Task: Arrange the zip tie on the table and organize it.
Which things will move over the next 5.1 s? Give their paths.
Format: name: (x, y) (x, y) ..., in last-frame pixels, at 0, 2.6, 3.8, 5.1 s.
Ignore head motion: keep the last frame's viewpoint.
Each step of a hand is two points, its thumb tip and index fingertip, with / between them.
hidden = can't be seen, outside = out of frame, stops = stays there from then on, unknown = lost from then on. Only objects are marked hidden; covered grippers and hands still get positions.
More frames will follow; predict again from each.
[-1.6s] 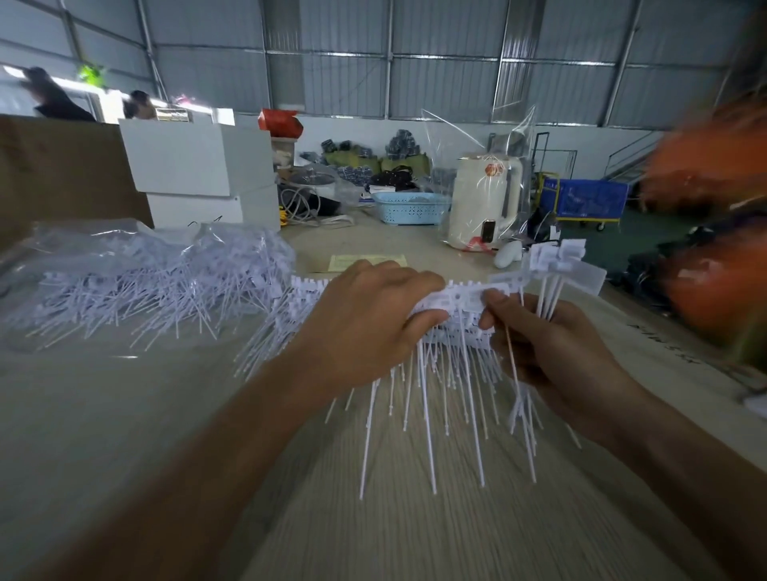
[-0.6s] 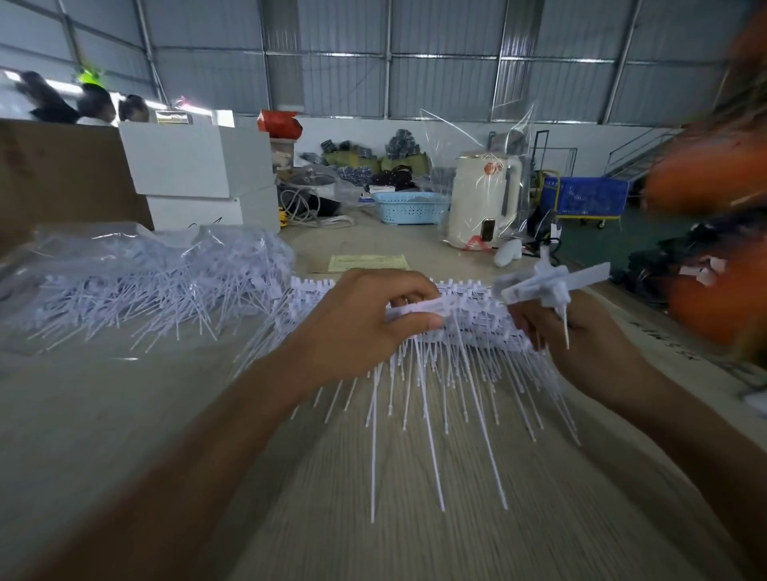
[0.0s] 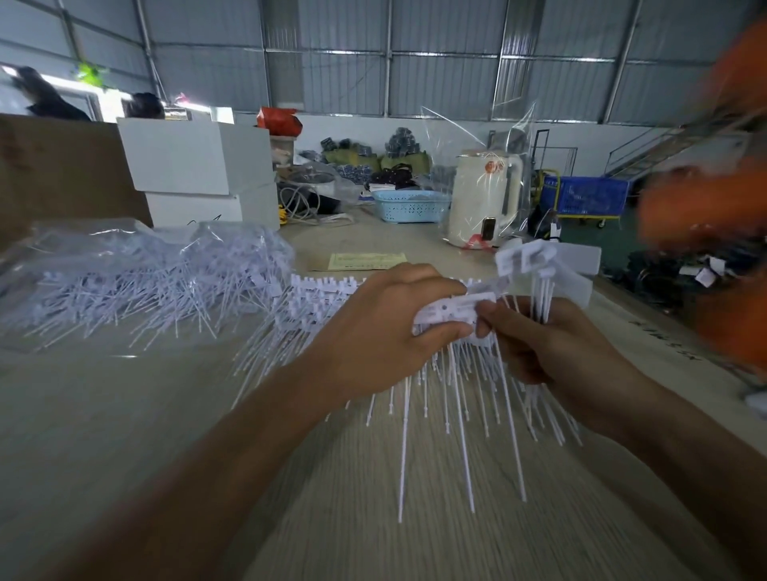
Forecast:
bunch of white zip ties: (542, 287) (530, 316) (530, 294) (629, 250)
short strip of white zip ties: (449, 314) (431, 333) (431, 293) (445, 331)
left hand: (469, 325)/(465, 296) (457, 330)/(463, 341) (436, 305)/(444, 295) (464, 330)/(454, 323)
right hand: (486, 303)/(486, 339) (520, 288)/(504, 311) (498, 289)/(473, 329) (587, 244)/(573, 289)

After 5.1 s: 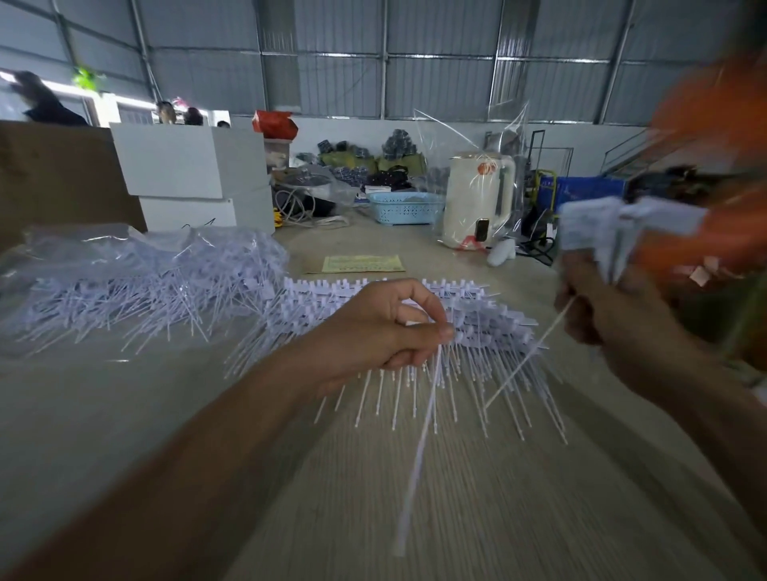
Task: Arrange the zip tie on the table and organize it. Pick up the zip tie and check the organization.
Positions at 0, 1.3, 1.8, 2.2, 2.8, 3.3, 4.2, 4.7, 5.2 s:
bunch of white zip ties: (614, 252) (548, 271) (572, 259) (534, 267) (551, 294) (529, 271) (20, 350) (105, 288) hidden
left hand: (452, 332)/(443, 326) (510, 307)/(495, 310) (517, 298)/(481, 269) (542, 325)/(490, 268) (544, 414)/(552, 405) (509, 316)/(512, 366) (25, 365)/(19, 397) (110, 300)/(113, 315) (94, 263)/(91, 264)
right hand: (573, 246)/(561, 291) (502, 268)/(463, 266) (519, 253)/(482, 268) (482, 272)/(470, 291) (517, 241)/(511, 280) (475, 258)/(455, 306) (149, 298)/(141, 237) (130, 181)/(148, 196) (116, 176)/(130, 193)

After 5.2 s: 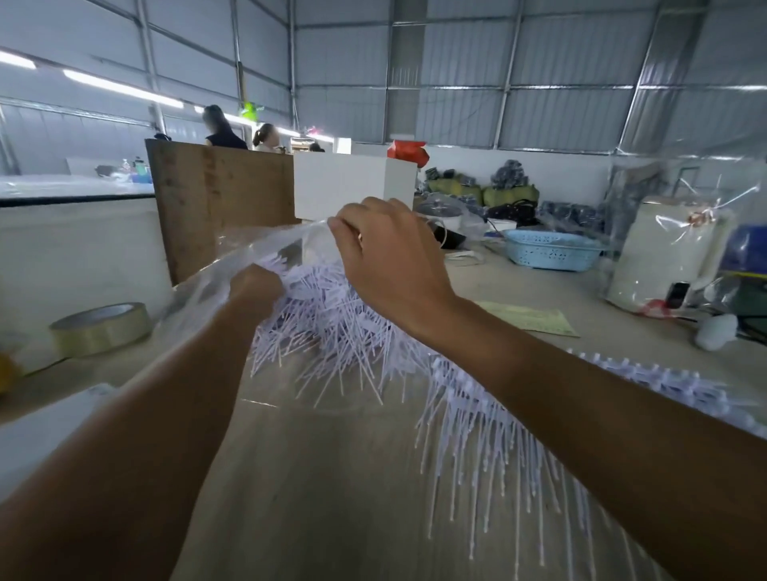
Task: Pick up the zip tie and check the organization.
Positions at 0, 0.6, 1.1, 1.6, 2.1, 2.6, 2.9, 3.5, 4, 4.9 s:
clear plastic bag of zip ties: (314, 305) (310, 316) (368, 350) stops
stack of white zip tie strips: (551, 401) (551, 401) (623, 429) (648, 441) (714, 473) outside hidden hidden hidden hidden
long strip of white zip ties: hidden hidden hidden hidden hidden (697, 388) (658, 410) (622, 452) (692, 230) (590, 472)
left hand: (267, 285)/(262, 284) (377, 377)/(377, 377) (501, 402)/(485, 393) (457, 388)/(448, 393) (460, 391)/(464, 401) (482, 380)/(479, 369) (607, 343)/(619, 379) (748, 337)/(666, 324) (724, 188)/(760, 194) (604, 460)/(628, 473)
right hand: (342, 213)/(343, 230) (460, 357)/(443, 336) outside outside outside outside (731, 531)/(723, 461) outside outside outside

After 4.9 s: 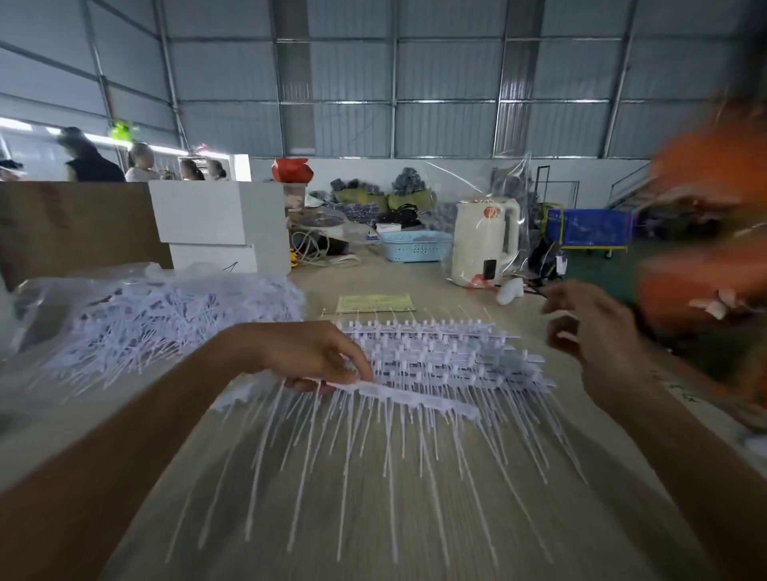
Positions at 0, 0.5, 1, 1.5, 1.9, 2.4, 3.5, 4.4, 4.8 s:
long strip of white zip ties: (348, 386) (366, 357) (351, 396) (336, 413) (330, 418) (330, 415) (346, 367) (333, 377) (329, 392)
bunch of white zip ties: hidden hidden hidden hidden hidden hidden hidden (500, 311) (458, 333)
left hand: (355, 376)/(371, 381) (359, 340)/(374, 347) (434, 364)/(431, 383) (423, 357)/(428, 386) (423, 349)/(418, 387) (420, 357)/(431, 372) (411, 345)/(397, 373) (401, 345)/(402, 367) (404, 367)/(415, 360)
right hand: (564, 283)/(541, 295) (467, 383)/(473, 395) (460, 363)/(456, 372) (445, 361)/(446, 372) (449, 350)/(438, 352) (474, 344)/(450, 358) (438, 361)/(445, 381) (489, 334)/(492, 281) (447, 343)/(458, 365)

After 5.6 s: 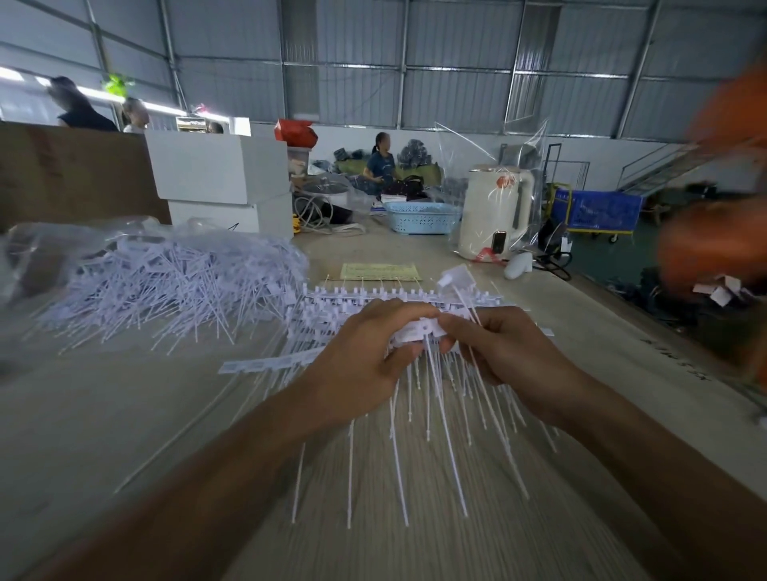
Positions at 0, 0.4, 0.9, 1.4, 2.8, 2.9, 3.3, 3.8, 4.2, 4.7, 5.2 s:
long strip of white zip ties: (338, 350) (342, 336) (337, 330) (335, 325) (335, 363) (335, 362) (336, 353) (338, 355) (331, 360) (324, 353) (326, 370)
bunch of white zip ties: (465, 297) (462, 288) (466, 289) (453, 306) (447, 333) (447, 322) (434, 321) (432, 315) (433, 319) (439, 312) (433, 316)
left hand: (424, 340)/(437, 311) (413, 321)/(415, 313) (416, 323)/(418, 310) (424, 344)/(431, 328) (402, 365)/(425, 349) (396, 363)/(421, 342) (401, 352)/(414, 335) (407, 350)/(421, 340) (414, 343)/(418, 359) (412, 359)/(422, 342) (415, 368)/(416, 350)
right hand: (441, 308)/(440, 350) (438, 302)/(451, 346) (442, 304)/(452, 352) (454, 314)/(485, 338) (420, 347)/(452, 375) (424, 342)/(451, 367) (419, 339)/(444, 374) (420, 340)/(448, 369) (427, 343)/(445, 359) (435, 325)/(452, 352) (436, 336)/(450, 336)

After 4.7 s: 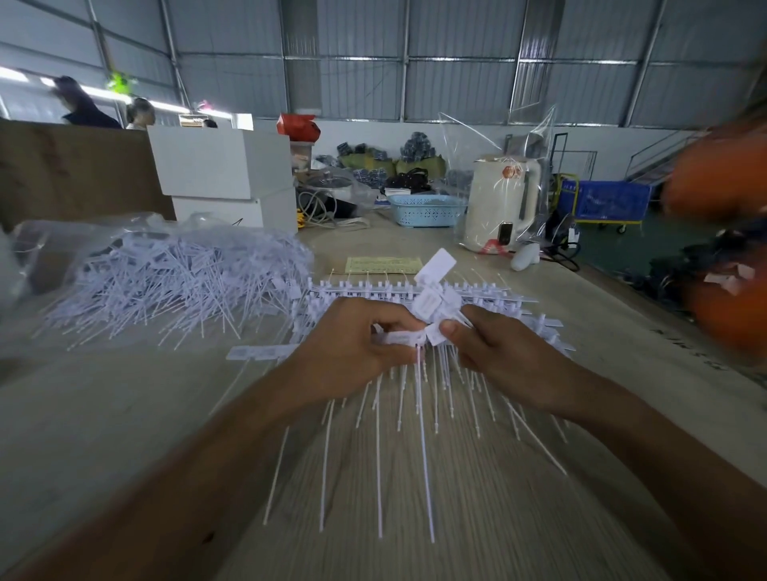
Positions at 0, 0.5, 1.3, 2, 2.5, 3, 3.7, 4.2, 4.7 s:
long strip of white zip ties: (330, 347) (332, 364) (328, 362) (347, 361) (362, 340) (361, 339) (359, 339) (346, 347) (349, 350)
bunch of white zip ties: (446, 304) (440, 308) (464, 288) (463, 273) (488, 268) (470, 282) (453, 282) (501, 256) (462, 280)
left hand: (419, 353)/(429, 335) (423, 362)/(423, 343) (415, 338)/(431, 323) (405, 346)/(425, 305) (423, 341)/(431, 322) (413, 324)/(415, 330) (417, 326)/(418, 324) (423, 358)/(427, 339) (421, 348)/(429, 334)
right hand: (442, 317)/(460, 345) (444, 329)/(457, 329) (447, 312)/(454, 350) (444, 304)/(436, 321) (452, 304)/(453, 343) (440, 319)/(452, 355) (447, 315)/(460, 350) (498, 278)/(506, 315) (459, 302)/(452, 327)

